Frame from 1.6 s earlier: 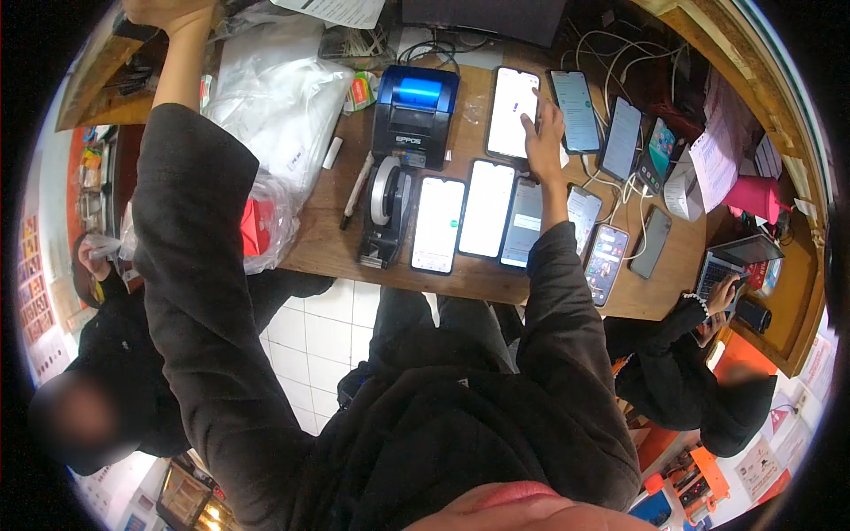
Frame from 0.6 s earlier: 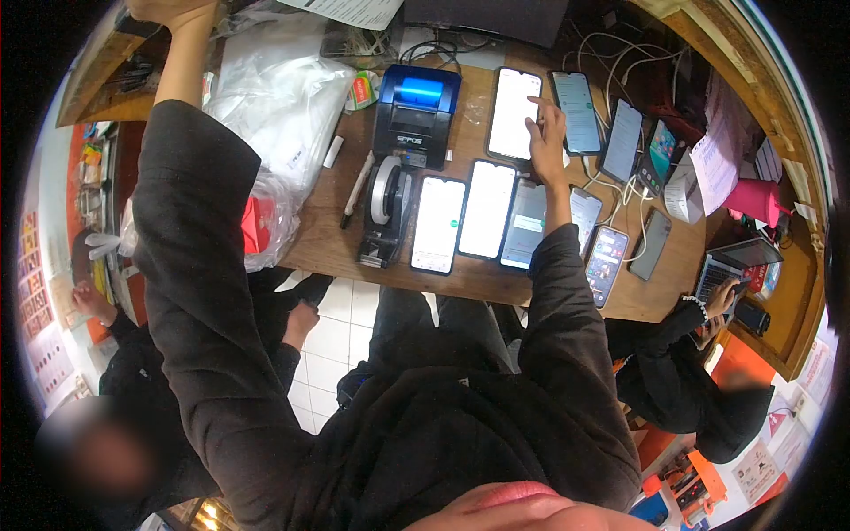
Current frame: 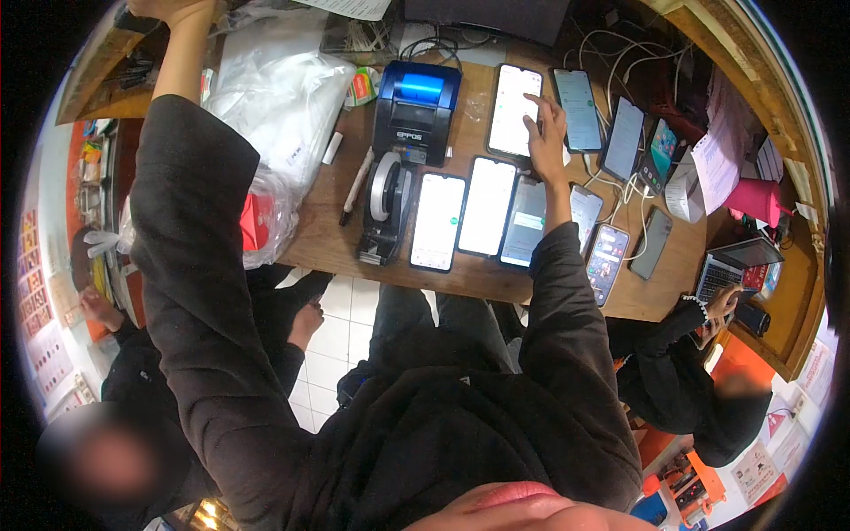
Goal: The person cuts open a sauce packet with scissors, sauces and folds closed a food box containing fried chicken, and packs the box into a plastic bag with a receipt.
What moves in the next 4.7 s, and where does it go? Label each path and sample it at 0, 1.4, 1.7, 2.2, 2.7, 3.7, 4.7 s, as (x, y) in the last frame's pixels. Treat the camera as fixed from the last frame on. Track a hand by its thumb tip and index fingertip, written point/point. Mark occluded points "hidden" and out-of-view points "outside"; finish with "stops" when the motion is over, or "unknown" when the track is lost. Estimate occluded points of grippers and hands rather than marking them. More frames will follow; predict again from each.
red food box: (250, 222) (250, 222) (250, 222) (250, 222) (250, 222) (250, 222) (200, 244)
large clear plastic bag: (271, 219) (271, 219) (271, 219) (271, 219) (271, 219) (271, 219) (245, 232)
right hand: (526, 119)/(528, 98) (529, 124)/(531, 105) (532, 124)/(535, 106) (530, 123)/(536, 104) (528, 119)/(527, 100) outside/(216, 527) (234, 253)/(201, 212)

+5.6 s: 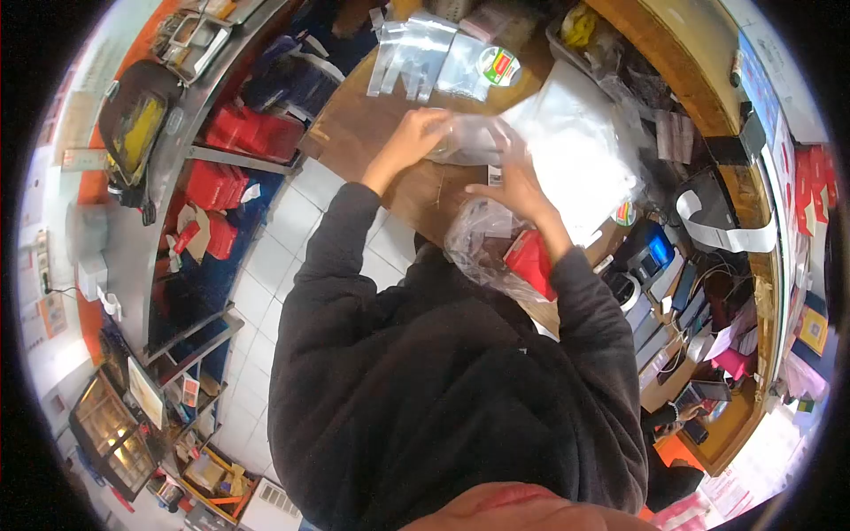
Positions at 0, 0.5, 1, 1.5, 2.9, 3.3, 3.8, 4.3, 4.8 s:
clear cup in a small plastic bag: (467, 139) (439, 136) (433, 154) (426, 168) (428, 165) (439, 171) (436, 171) (444, 172) (449, 170)
left hand: (452, 129)/(453, 113) (398, 115)/(421, 124) (449, 196)/(459, 147) (446, 190)/(445, 165) (452, 177)/(452, 160) (443, 159)/(451, 162) (454, 194)/(455, 178) (455, 189)/(463, 177) (441, 121)/(439, 120)
right hand: (476, 183)/(493, 125) (466, 150)/(465, 143) (446, 170)/(453, 152) (427, 182)/(426, 165) (448, 161)/(446, 145) (480, 157)/(463, 164) (474, 165)/(465, 175) (466, 212)/(467, 197) (459, 228)/(459, 218)

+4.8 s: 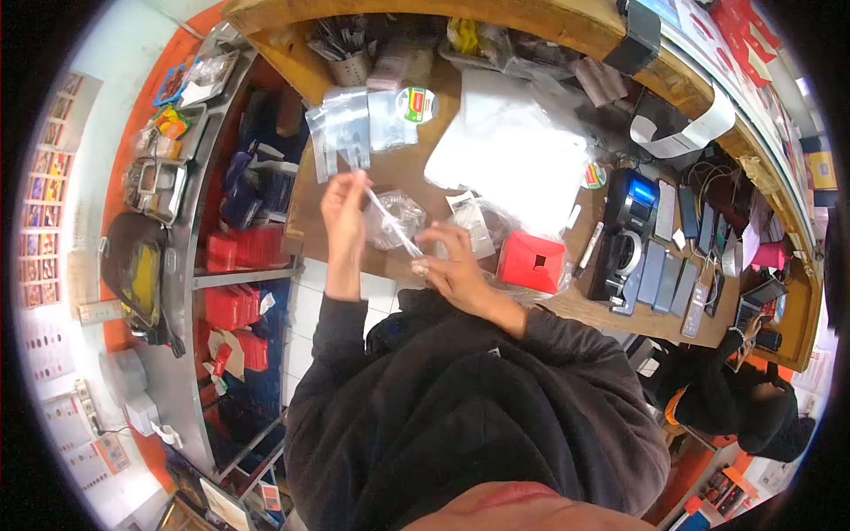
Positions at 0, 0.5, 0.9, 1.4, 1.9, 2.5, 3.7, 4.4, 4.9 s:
white printed receipt: (470, 223) (470, 223) (470, 223) (470, 223) (470, 223) (470, 223) (469, 209) (623, 304) (586, 328)
left hand: (369, 182)/(369, 182) (355, 182)/(358, 167) (414, 248)/(407, 195) (434, 234)/(413, 188) (544, 267)/(554, 247) (533, 271)/(550, 249) (469, 217)/(462, 204) (626, 317)/(645, 272) (600, 320)/(599, 318)
right hand: (422, 266)/(417, 258) (469, 266)/(469, 241) (513, 283)/(523, 231) (548, 282)/(559, 260) (548, 269)/(553, 270) (550, 261)/(555, 264) (555, 284)/(573, 277) (624, 305)/(624, 299) (627, 298)/(622, 296)

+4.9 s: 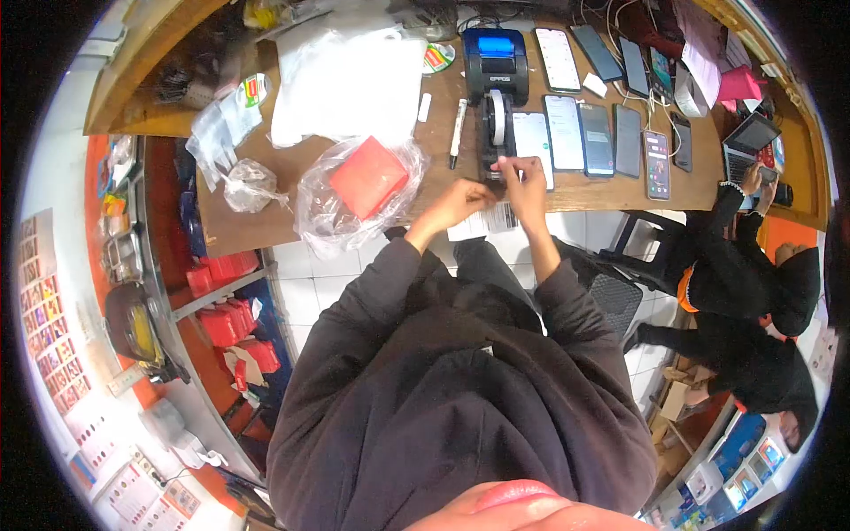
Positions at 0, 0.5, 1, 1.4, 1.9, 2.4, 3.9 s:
red food box: (368, 178) (368, 178) (368, 178) (365, 179) (374, 177) (380, 171) (399, 180)
large clear plastic bag: (343, 202) (343, 202) (343, 202) (343, 202) (343, 202) (343, 202) (345, 169)
white printed receipt: (482, 222) (499, 219) (439, 212) (372, 179) (379, 179) (385, 175) (407, 177)
left hand: (489, 206)/(493, 204) (496, 207)/(498, 205) (405, 210)/(410, 205) (343, 194)/(342, 202) (328, 195)/(333, 177) (339, 191)/(337, 176) (355, 197)/(345, 188)
right hand: (503, 166)/(501, 168) (496, 238)/(489, 246) (463, 206)/(457, 206) (379, 154)/(368, 140) (396, 161)/(391, 154) (430, 123)/(423, 109) outside

